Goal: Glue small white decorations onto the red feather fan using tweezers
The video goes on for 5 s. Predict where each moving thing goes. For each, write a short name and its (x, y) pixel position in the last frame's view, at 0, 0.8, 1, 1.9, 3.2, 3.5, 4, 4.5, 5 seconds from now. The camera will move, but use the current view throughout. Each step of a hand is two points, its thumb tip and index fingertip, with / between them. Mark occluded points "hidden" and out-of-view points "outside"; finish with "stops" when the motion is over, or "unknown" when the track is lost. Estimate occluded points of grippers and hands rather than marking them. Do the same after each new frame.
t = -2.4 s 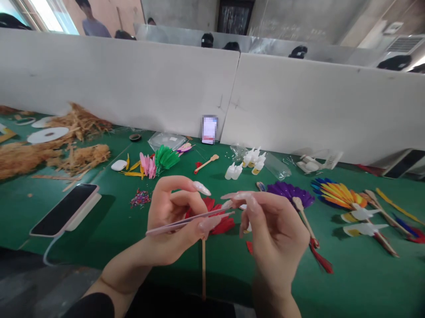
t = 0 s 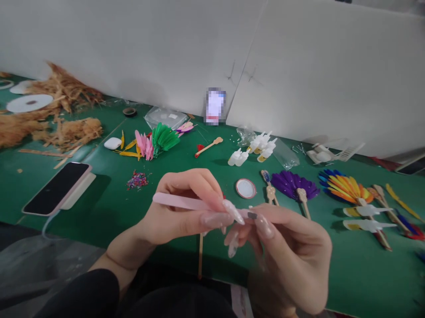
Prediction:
pink tweezers: (204, 206) (187, 230) (188, 231) (202, 223) (206, 220) (204, 220) (204, 221) stops
left hand: (227, 221)/(226, 219) (218, 245)/(213, 242) (222, 249)/(213, 246) (206, 239)/(224, 241) (210, 231)/(223, 232) (209, 235)/(218, 234) (209, 240)/(222, 240) (212, 234)/(216, 238) (221, 231)/(215, 239)
right hand: (252, 220)/(243, 224) (241, 216)/(234, 212) (237, 224)/(236, 212) (237, 209)/(228, 202) (239, 214)/(231, 207) (244, 213)/(234, 205) (240, 212)/(227, 208) (240, 211)/(226, 210) (238, 213)/(228, 214)

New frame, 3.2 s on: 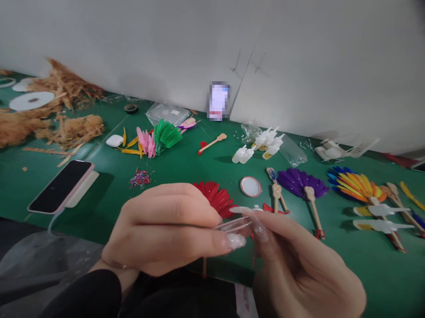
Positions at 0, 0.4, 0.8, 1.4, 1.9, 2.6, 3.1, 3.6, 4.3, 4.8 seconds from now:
pink tweezers: (215, 230) (213, 230) (213, 231) (213, 234) (213, 236) (214, 236) (214, 234) (212, 236) (210, 241) (210, 233)
left hand: (222, 245)/(236, 245) (221, 251)/(231, 247) (220, 257)/(236, 256) (226, 252)/(229, 253) (237, 250)/(228, 256) (213, 255)/(226, 256) (221, 256)/(231, 257) (216, 258)/(225, 256) (219, 261)/(226, 266) (216, 253)/(232, 256)
right hand: (253, 221)/(244, 215) (258, 220)/(248, 214) (253, 220)/(240, 216) (254, 219)/(239, 219) (251, 220)/(241, 224) (254, 222)/(238, 227) (262, 221)/(243, 222) (262, 227)/(245, 229) (246, 230)/(238, 232) (258, 226)/(235, 221)

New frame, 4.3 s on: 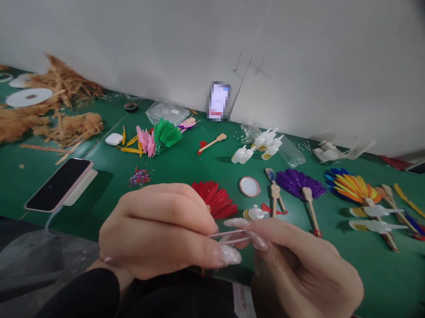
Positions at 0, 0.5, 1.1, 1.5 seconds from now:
pink tweezers: (211, 238) (212, 231) (215, 228) (204, 231)
left hand: (222, 256)/(228, 263) (218, 250)/(233, 253) (215, 252)/(243, 256) (213, 250)/(231, 260)
right hand: (246, 228)/(239, 230) (258, 224)/(235, 219) (259, 221)/(238, 217) (255, 220)/(238, 216)

